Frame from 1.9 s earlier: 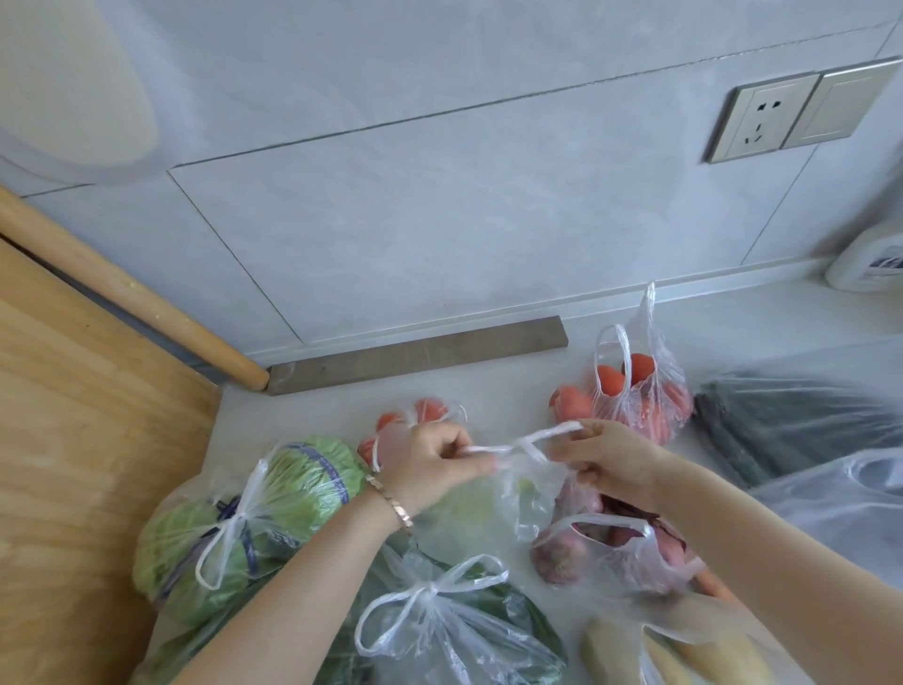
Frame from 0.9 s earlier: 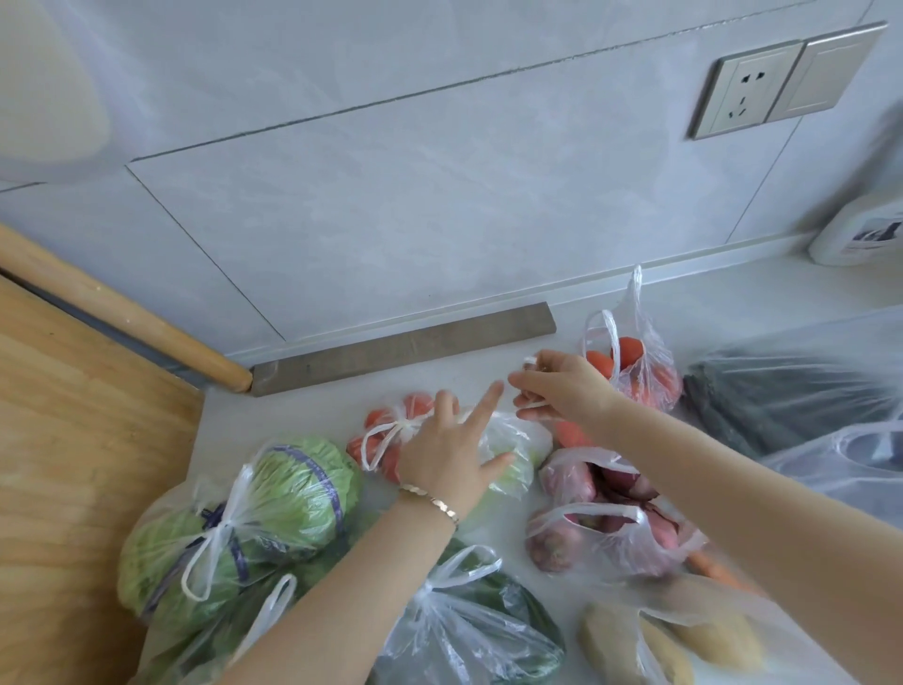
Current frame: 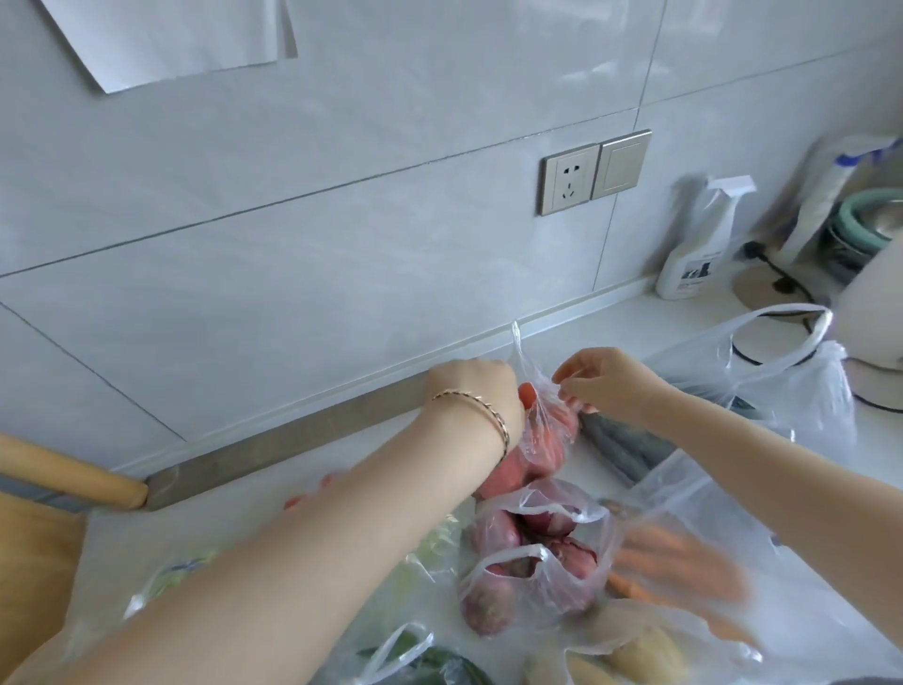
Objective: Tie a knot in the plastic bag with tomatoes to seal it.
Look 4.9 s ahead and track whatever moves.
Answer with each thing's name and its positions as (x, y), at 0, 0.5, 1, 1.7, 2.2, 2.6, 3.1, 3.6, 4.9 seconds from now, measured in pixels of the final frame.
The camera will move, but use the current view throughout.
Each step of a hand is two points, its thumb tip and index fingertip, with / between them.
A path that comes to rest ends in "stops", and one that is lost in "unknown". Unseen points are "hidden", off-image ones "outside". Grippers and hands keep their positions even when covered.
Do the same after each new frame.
plastic bag of tomatoes: (529, 438) (538, 419) (555, 400) (546, 424) (539, 418) (535, 415) (525, 433) (529, 430) (538, 431)
left hand: (510, 378)/(492, 369) (507, 373)/(496, 392) (463, 371)/(483, 361) (552, 409)/(549, 374) (520, 388)/(515, 407) (531, 438)/(520, 456) (476, 467)/(523, 420) (479, 442)/(483, 424) (520, 409)/(517, 365)
right hand: (563, 387)/(556, 387) (554, 363)/(553, 365) (517, 351)/(531, 363) (542, 411)/(540, 404) (554, 413)/(557, 414) (553, 387)/(538, 381) (570, 424)/(535, 402) (572, 409)/(557, 415) (543, 417)/(522, 402)

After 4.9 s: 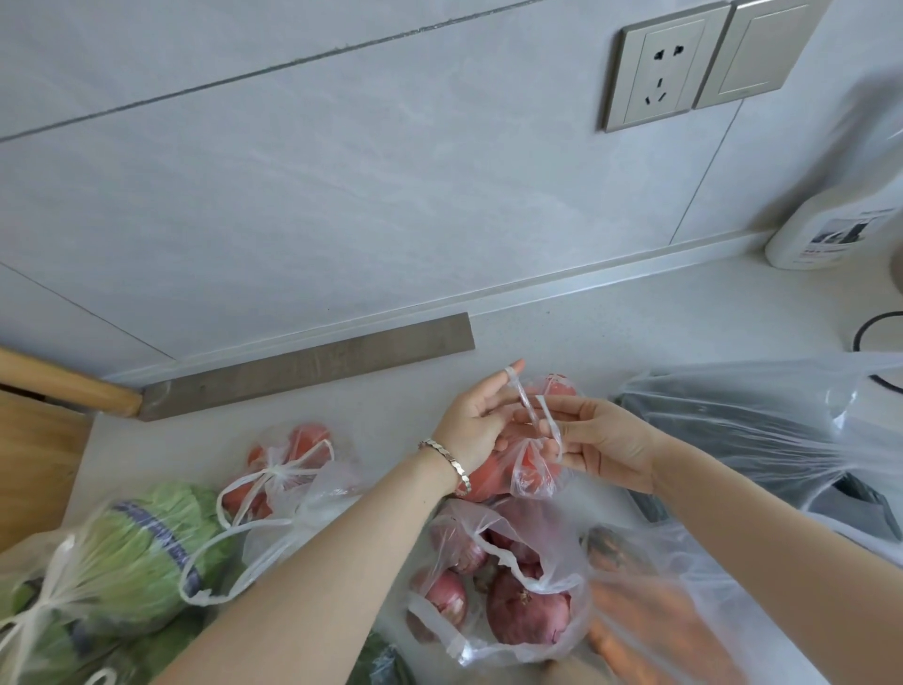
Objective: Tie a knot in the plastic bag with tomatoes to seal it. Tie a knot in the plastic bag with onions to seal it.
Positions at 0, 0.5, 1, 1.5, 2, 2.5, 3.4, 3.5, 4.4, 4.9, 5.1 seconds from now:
plastic bag of tomatoes: (519, 455) (513, 450) (524, 440) (517, 432) (518, 443) stops
plastic bag of red onions: (497, 579) (497, 579) (497, 579) (497, 579) (497, 579) (490, 616) (465, 616) (472, 635) (479, 635) (479, 599) (478, 601)
left hand: (513, 410)/(520, 353) (535, 428)/(544, 377) (530, 430)/(533, 436) (481, 450)/(461, 474) (463, 418)/(470, 394) (426, 595)/(437, 594) (372, 567)/(376, 527) (425, 610)/(422, 539) (439, 606)/(435, 670) (404, 672)/outside (406, 588)/(381, 639)
right hand: (534, 435)/(511, 408) (520, 445)/(515, 442) (554, 386)/(568, 394) (560, 380)/(569, 389) (549, 383)/(563, 370) (513, 607)/(513, 602) (537, 569)/(495, 559) (483, 625)/(452, 596) (512, 546)/(532, 562) (499, 536)/(525, 560) (517, 512)/(541, 541)

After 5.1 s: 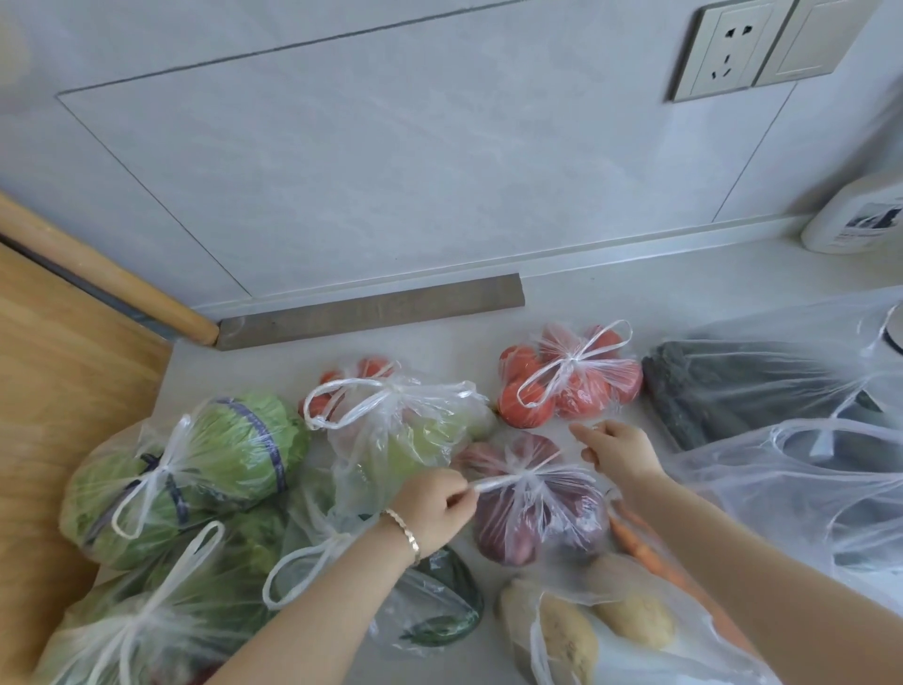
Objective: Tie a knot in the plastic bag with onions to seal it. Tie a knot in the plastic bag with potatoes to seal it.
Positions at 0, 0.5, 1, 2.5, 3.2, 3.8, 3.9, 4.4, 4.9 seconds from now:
plastic bag of red onions: (532, 499) (537, 528) (535, 510) stops
plastic bag of potatoes: (588, 621) (588, 621) (588, 621) (588, 621) (571, 587) (573, 603) (573, 602) (570, 607) (569, 597)
left hand: (472, 480)/(453, 513) (527, 493)/(541, 444) (506, 505)/(490, 508) (522, 581)/(601, 582) (533, 499)/(550, 518) (600, 604)/(608, 536) (611, 592)/(614, 564) (598, 586)/(596, 593) (501, 651)/(506, 667)
right hand: (571, 426)/(594, 446) (524, 482)/(505, 462) (555, 466)/(578, 503) (602, 513)/(627, 498) (651, 533)/(612, 526) (567, 594)/(578, 610) (574, 581)/(612, 599) (611, 532)/(620, 538) (597, 523)/(619, 544)

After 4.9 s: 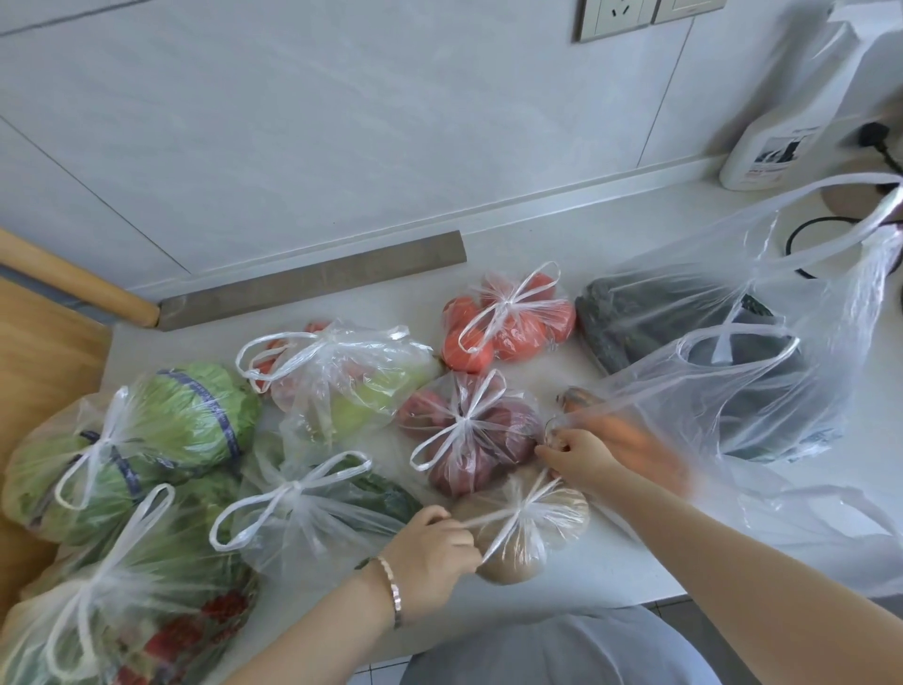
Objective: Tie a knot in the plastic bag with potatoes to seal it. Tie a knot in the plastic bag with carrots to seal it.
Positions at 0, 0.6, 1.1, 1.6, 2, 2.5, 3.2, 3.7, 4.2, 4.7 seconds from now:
plastic bag of carrots: (656, 449) (656, 449) (656, 449) (656, 449) (656, 449) (656, 449) (677, 483) (775, 469) (806, 482) (723, 463)
left hand: (450, 569)/(455, 580) (494, 504)/(513, 464) (527, 506)/(527, 489) (520, 490)/(513, 508) (472, 551)/(462, 569) (512, 515)/(523, 520) (698, 378)/(712, 351) (696, 298)/(730, 303) (693, 407)/(749, 336) (598, 349)/(610, 373)
right hand: (536, 450)/(555, 464) (524, 485)/(500, 473) (525, 493)/(523, 496) (540, 474)/(559, 474) (534, 475)/(542, 478) (545, 448)/(544, 457) (787, 538)/(787, 463) (848, 347)/(875, 365) (722, 389)/(713, 390) (733, 385)/(778, 401)

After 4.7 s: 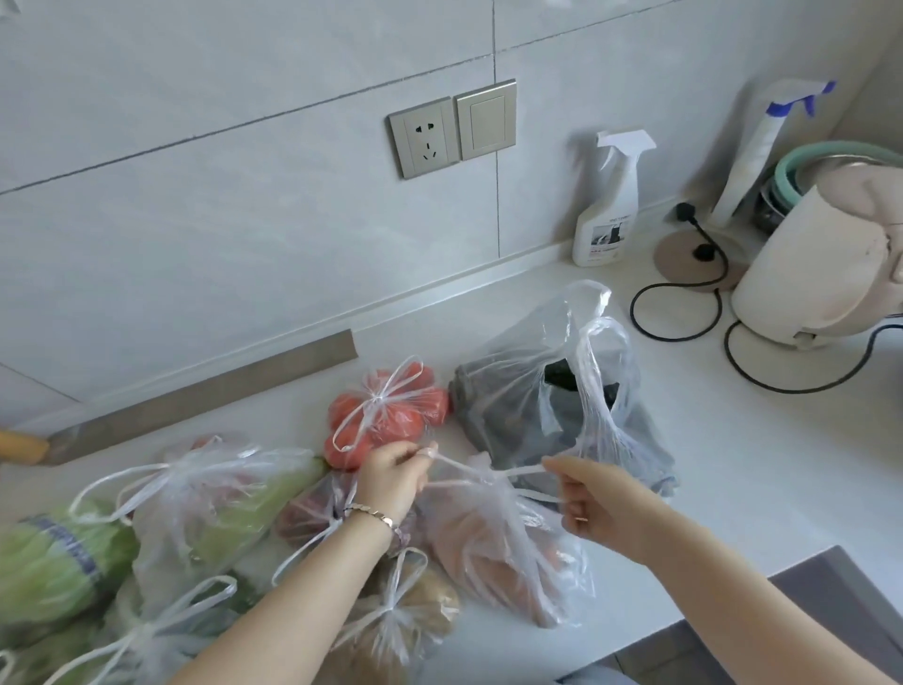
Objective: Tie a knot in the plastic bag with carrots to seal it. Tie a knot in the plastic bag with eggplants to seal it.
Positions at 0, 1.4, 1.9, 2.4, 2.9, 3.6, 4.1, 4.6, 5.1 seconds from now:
plastic bag of carrots: (505, 548) (504, 562) (510, 567) (506, 560) (514, 554) (518, 558) (503, 531) stops
plastic bag of long dark eggplants: (557, 403) (557, 403) (557, 403) (557, 403) (557, 403) (557, 403) (566, 443) (568, 424) (584, 442)
left hand: (430, 442)/(432, 467) (466, 484)/(482, 436) (510, 509)/(512, 470) (463, 475)/(464, 485) (461, 524)/(441, 540) (460, 508)/(459, 508) (549, 354)/(570, 331) (466, 276)/(488, 281) (561, 326)/(614, 282)
right hand: (535, 464)/(565, 476) (500, 483)/(476, 468) (480, 507)/(477, 505) (548, 465)/(573, 472) (524, 474)/(540, 478) (524, 477)/(518, 486) (555, 371)/(583, 382) (678, 308)/(643, 314) (557, 342)/(544, 340)

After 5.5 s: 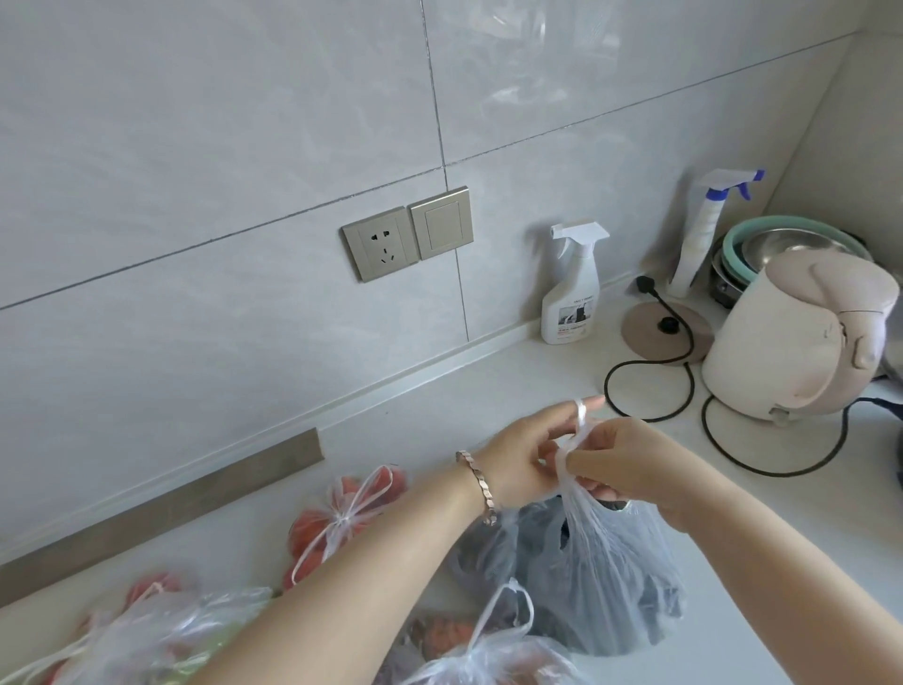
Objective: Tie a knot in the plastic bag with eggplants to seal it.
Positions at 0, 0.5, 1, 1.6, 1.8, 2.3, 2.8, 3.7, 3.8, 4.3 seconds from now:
plastic bag of long dark eggplants: (571, 565) (572, 565) (568, 556) (554, 542) (556, 540) (565, 534) (543, 548) (565, 562) (562, 564) (568, 551)
left hand: (574, 453)/(600, 409) (564, 446)/(571, 451) (543, 474)/(524, 505) (476, 569)/(457, 584) (506, 517)/(505, 509) (495, 502)/(475, 522) (504, 574)/(477, 549) (536, 498)/(548, 458) (547, 511)/(562, 459) (529, 494)/(526, 491)
right hand: (564, 465)/(575, 477) (555, 448)/(591, 469) (574, 457)/(611, 468) (600, 481)/(615, 479) (578, 467)/(596, 490) (595, 460)/(625, 454) (567, 482)/(583, 511) (558, 499)/(538, 481) (549, 508)/(523, 484) (581, 473)/(616, 493)

